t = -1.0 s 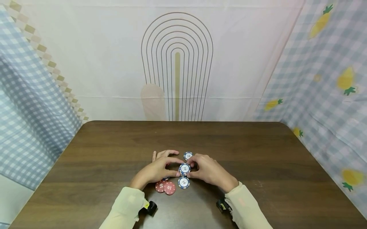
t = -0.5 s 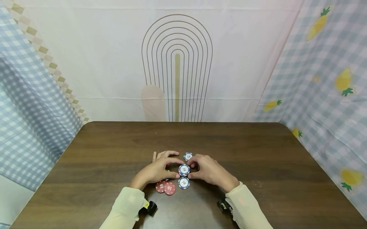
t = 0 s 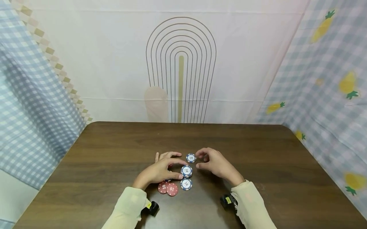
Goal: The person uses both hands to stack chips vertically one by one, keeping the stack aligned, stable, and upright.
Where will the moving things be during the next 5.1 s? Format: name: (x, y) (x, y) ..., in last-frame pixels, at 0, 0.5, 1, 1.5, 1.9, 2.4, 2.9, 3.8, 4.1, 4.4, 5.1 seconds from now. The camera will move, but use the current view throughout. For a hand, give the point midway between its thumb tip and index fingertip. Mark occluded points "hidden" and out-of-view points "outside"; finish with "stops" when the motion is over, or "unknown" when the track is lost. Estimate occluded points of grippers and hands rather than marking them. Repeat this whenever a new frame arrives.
blue and white poker chip: (191, 158) (191, 158) (191, 158) (191, 159) (191, 161) (193, 163) (196, 161) (192, 168) (190, 169) (190, 168) (187, 170)
right hand: (197, 161) (193, 158) (192, 157) (192, 160) (192, 161) (194, 163) (197, 162) (190, 167) (189, 168) (189, 168) (192, 171)

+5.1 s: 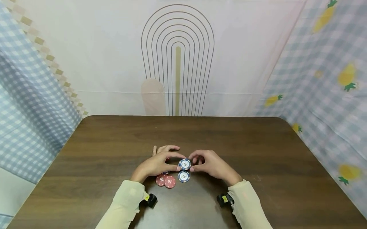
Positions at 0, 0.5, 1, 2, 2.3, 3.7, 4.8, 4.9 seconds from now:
red poker chip: hidden hidden hidden (165, 158) (165, 157) (166, 158) (171, 156) (173, 157)
left hand: (184, 164) (185, 164) (183, 163) (168, 154) (165, 154) (167, 158) (172, 156) (173, 157)

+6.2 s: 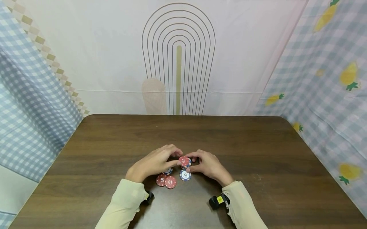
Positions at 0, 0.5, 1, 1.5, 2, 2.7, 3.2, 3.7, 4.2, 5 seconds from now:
blue and white poker chip: (167, 171) (167, 171) (167, 171) (166, 168) (166, 167) (166, 165) (165, 162) (169, 158) (178, 159) (183, 160)
left hand: (182, 159) (168, 160) (167, 167) (169, 169) (170, 168) (168, 167) (167, 163) (171, 161) (180, 160) (186, 161)

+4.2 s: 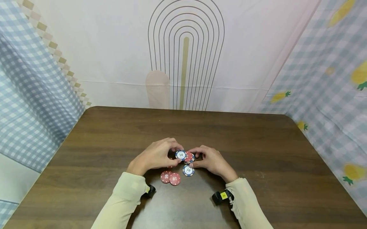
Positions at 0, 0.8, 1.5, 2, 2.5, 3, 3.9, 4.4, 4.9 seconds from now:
red poker chip: (171, 165) (171, 165) (171, 165) (171, 165) (170, 163) (170, 164) (170, 162) (170, 159) (173, 156)
left hand: (183, 156) (189, 157) (174, 155) (172, 162) (173, 164) (173, 165) (171, 162) (172, 160) (175, 157)

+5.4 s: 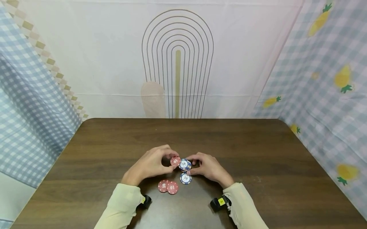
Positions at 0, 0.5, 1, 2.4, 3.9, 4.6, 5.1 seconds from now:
red poker chip: (175, 161) (181, 161) (182, 162) (184, 164) stops
left hand: (177, 162) (183, 161) (184, 162) (183, 162) (174, 187) stops

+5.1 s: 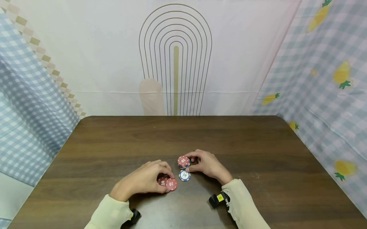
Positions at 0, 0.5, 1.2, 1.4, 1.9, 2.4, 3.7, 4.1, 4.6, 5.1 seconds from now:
red poker chip: (171, 184) (171, 181) (173, 170) (174, 166) (178, 159) (179, 159) (183, 160) stops
left hand: (172, 184) (172, 181) (173, 171) (175, 167) (179, 159) (180, 159) (184, 161) (180, 157) (172, 168) (164, 177)

